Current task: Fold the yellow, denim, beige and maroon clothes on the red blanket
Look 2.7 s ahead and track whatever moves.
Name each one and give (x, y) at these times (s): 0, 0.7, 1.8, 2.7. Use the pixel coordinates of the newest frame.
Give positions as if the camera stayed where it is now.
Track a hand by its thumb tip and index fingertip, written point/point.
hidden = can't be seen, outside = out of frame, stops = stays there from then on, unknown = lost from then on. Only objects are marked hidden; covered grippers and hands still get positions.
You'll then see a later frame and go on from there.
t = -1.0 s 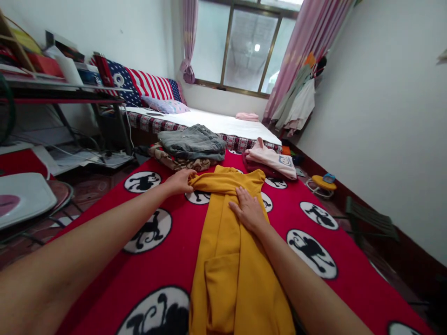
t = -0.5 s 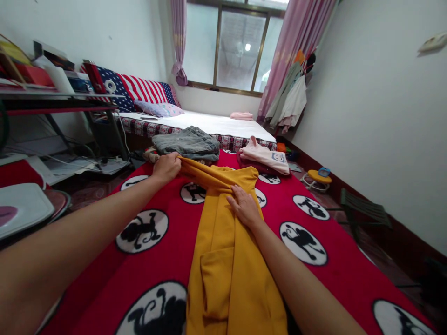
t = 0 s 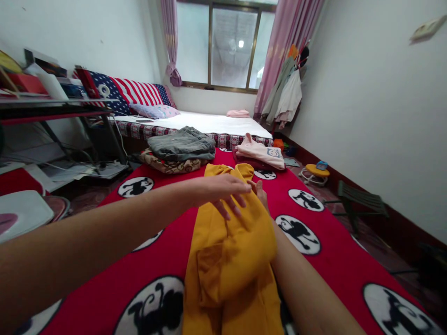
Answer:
left hand: (254, 193)/(252, 196) (227, 238)/(232, 229) unknown
right hand: (258, 179)/(245, 181) (247, 218)/(240, 209) (259, 264)/(247, 235) (251, 228)/(249, 219)

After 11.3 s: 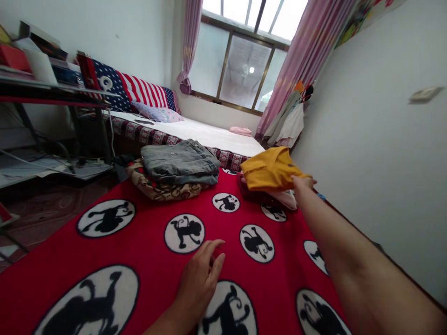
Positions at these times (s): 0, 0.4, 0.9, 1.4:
yellow garment: (272, 170) (268, 184) stops
left hand: (223, 253)/(227, 245) (223, 255)/(228, 248) (220, 262)/(227, 252) (181, 172)/(180, 159)
right hand: (290, 167)/(303, 165) (256, 192)/(263, 183) (240, 229)/(249, 218) (238, 241)/(242, 229)

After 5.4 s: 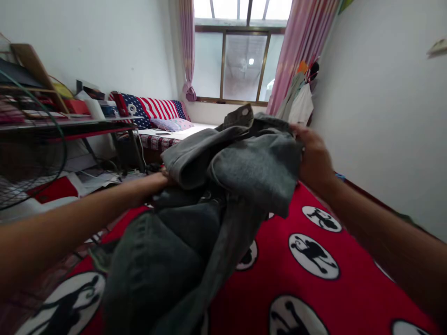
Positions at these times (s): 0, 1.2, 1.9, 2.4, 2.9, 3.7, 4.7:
denim jacket with white lettering: (213, 200) (224, 250) (234, 245) (225, 238) (229, 232) (227, 239) (226, 228)
left hand: (188, 185)/(183, 189) (142, 244)/(135, 243) (190, 220)/(180, 197) (181, 178)/(170, 181) (177, 166)/(171, 160) (198, 206)/(188, 197) (192, 216)/(195, 204)

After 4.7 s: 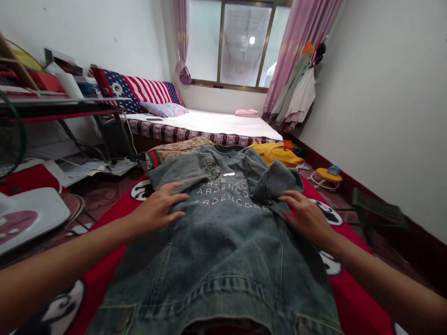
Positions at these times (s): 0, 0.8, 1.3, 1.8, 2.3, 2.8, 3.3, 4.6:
denim jacket with white lettering: (223, 223) (222, 240) (226, 234) (231, 230) (219, 224) (219, 226) (217, 230) (252, 229)
left hand: (185, 211)/(189, 198) (94, 240)/(110, 224) (180, 258)/(191, 240) (219, 224)/(221, 205) (186, 183)/(192, 179) (161, 170)/(149, 153) (175, 152)/(175, 152) (237, 290)/(242, 267)
right hand: (283, 209)/(279, 199) (369, 274)/(349, 239) (290, 258)/(276, 239) (282, 184)/(297, 172) (258, 188)/(263, 179) (259, 188)/(265, 180) (259, 191)/(261, 184) (255, 188)/(261, 187)

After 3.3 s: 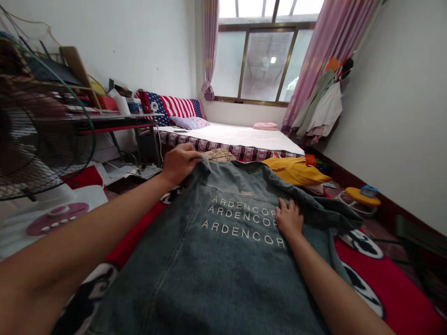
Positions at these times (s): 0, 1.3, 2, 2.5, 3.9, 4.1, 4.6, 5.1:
denim jacket with white lettering: (234, 242) (271, 246) (266, 224) (259, 219) (269, 238) (270, 240) (266, 251) (262, 237)
left hand: (202, 163)/(201, 163) (256, 309)/(261, 286) (258, 286)/(254, 240) (257, 278)/(253, 234) (252, 264)/(248, 236) (247, 256)/(244, 230) (236, 206)/(238, 196) (235, 175)/(231, 174)
right hand: (278, 207)/(280, 200) (274, 203)/(280, 202) (241, 180)/(241, 173) (234, 178)/(237, 175) (302, 169)/(307, 167) (334, 155)/(342, 154) (285, 199)/(297, 194) (236, 330)/(218, 278)

